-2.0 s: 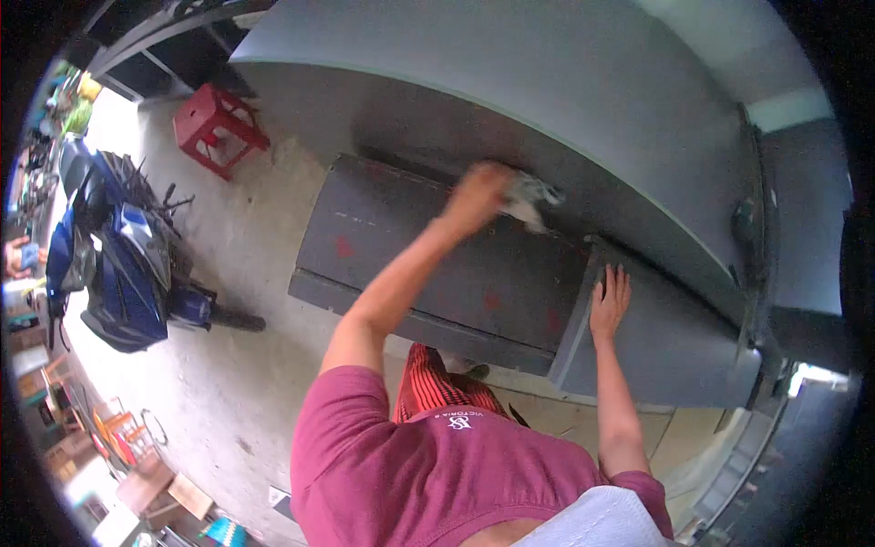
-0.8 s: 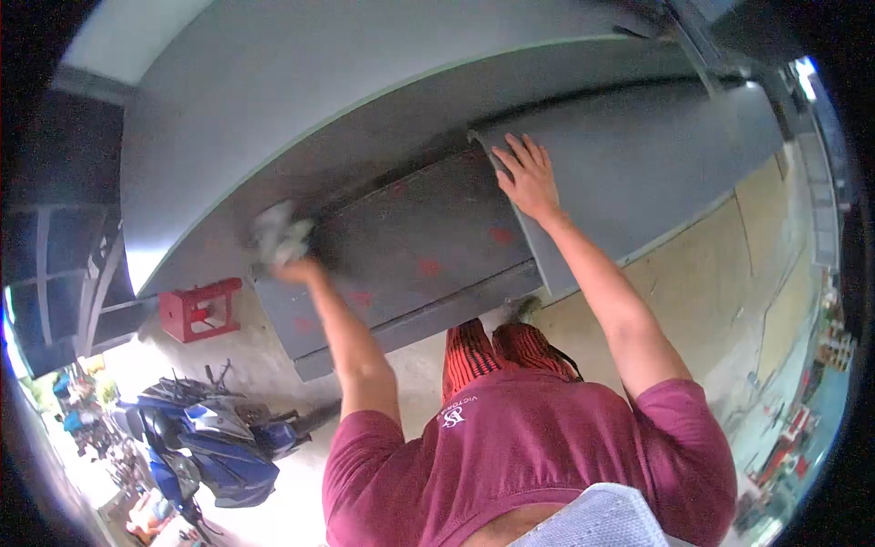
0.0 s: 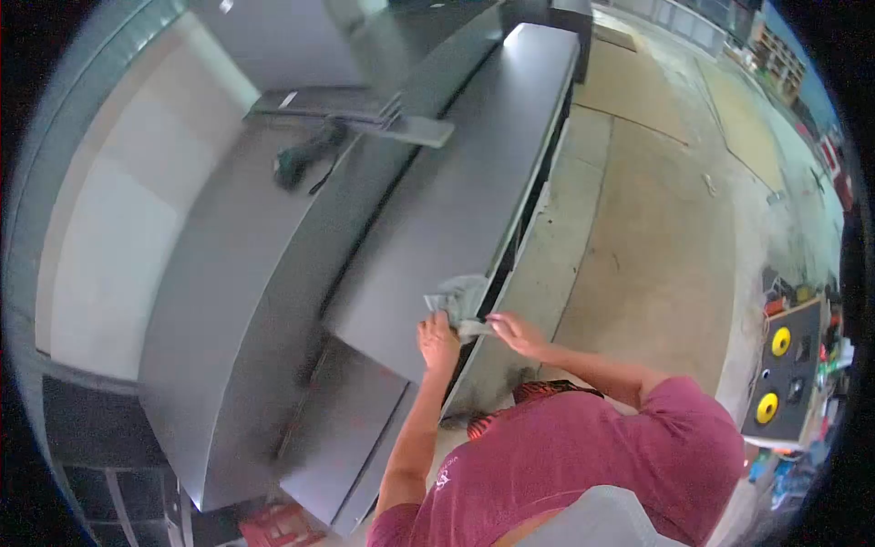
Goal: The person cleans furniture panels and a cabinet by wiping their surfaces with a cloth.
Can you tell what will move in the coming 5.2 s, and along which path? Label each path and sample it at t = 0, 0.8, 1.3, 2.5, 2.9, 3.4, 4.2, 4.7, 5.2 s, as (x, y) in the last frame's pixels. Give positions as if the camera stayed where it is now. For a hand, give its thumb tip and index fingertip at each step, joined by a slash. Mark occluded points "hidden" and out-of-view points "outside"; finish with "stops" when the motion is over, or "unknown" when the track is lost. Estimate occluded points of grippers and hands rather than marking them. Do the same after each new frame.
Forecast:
grey cleaning cloth: (458, 304) (440, 210) (523, 112) (562, 25) (601, 47) (606, 29) (572, 3) (578, 2) outside
left hand: (448, 328)/(444, 318) (436, 224)/(428, 221) (524, 123)/(517, 122) (538, 39)/(527, 36) (547, 24)/(537, 21) (544, 16)/(536, 15) (565, 2)/(558, 4) stops
right hand: (494, 330)/(491, 310) (572, 210)/(561, 207) (522, 126)/(512, 114) (560, 30)/(555, 24) (599, 44)/(598, 45) (605, 28)/(603, 27) (574, 6)/(569, 3) (581, 4)/(576, 2) outside

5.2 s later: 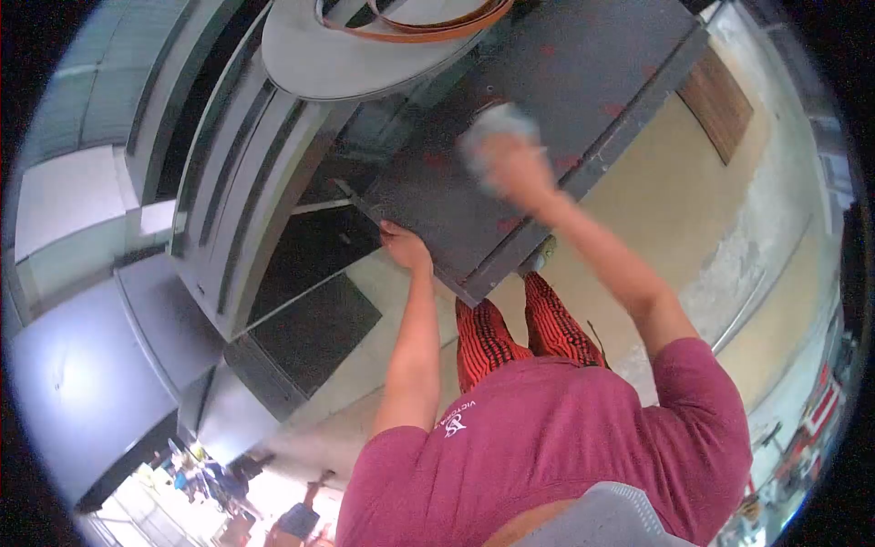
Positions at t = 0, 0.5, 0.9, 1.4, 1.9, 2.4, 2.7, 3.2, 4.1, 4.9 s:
grey cleaning cloth: (496, 141) (571, 88) (521, 70) (571, 162) (526, 66) outside outside (672, 36) (766, 74) hidden
left hand: (384, 225)/(387, 230) (388, 226)/(392, 231) (388, 226)/(395, 230) (392, 227)/(376, 233) (536, 110)/(506, 106) unknown
right hand: (500, 168)/(486, 149) (564, 95)/(568, 71) (514, 89)/(511, 78) (579, 187)/(567, 180) (539, 77)/(524, 75) outside outside (677, 51)/(670, 40) (767, 79)/(765, 67) unknown

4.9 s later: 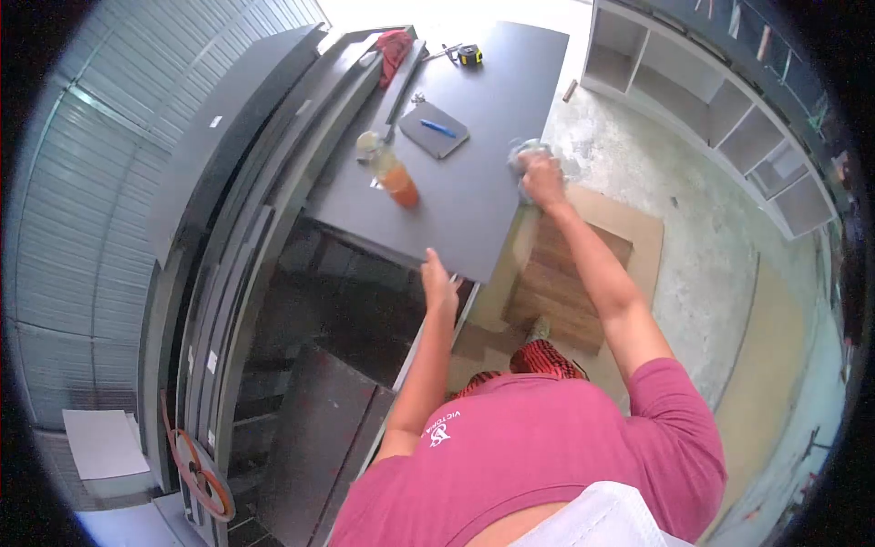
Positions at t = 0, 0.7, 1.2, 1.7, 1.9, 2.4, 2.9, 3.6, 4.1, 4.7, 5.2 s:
grey cleaning cloth: (530, 164) (537, 54) (607, 56) (625, 54) (625, 20) outside outside outside outside outside (732, 43)
left hand: (429, 250)/(441, 249) (436, 244)/(428, 256) (528, 56)/(517, 58) (619, 22)/(607, 14) (637, 27)/(626, 16) outside outside outside outside outside outside
right hand: (526, 171)/(518, 161) (532, 64)/(521, 56) (603, 50)/(601, 49) (631, 45)/(625, 48) (629, 23)/(629, 21) outside/(639, 2) outside/(655, 1) outside outside outside (730, 42)/(731, 42)

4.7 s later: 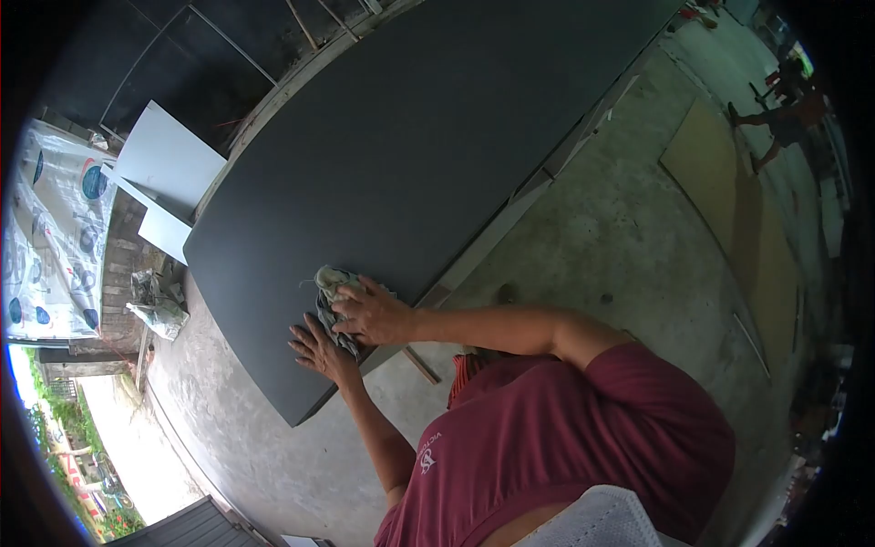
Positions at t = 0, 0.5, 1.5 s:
grey cleaning cloth: (342, 304) (557, 69) (255, 267)
left hand: (330, 325)/(305, 318) (328, 310)/(303, 307) (263, 389)/(249, 396)
right hand: (354, 327)/(341, 328) (554, 73)/(551, 68) (261, 276)/(261, 268)

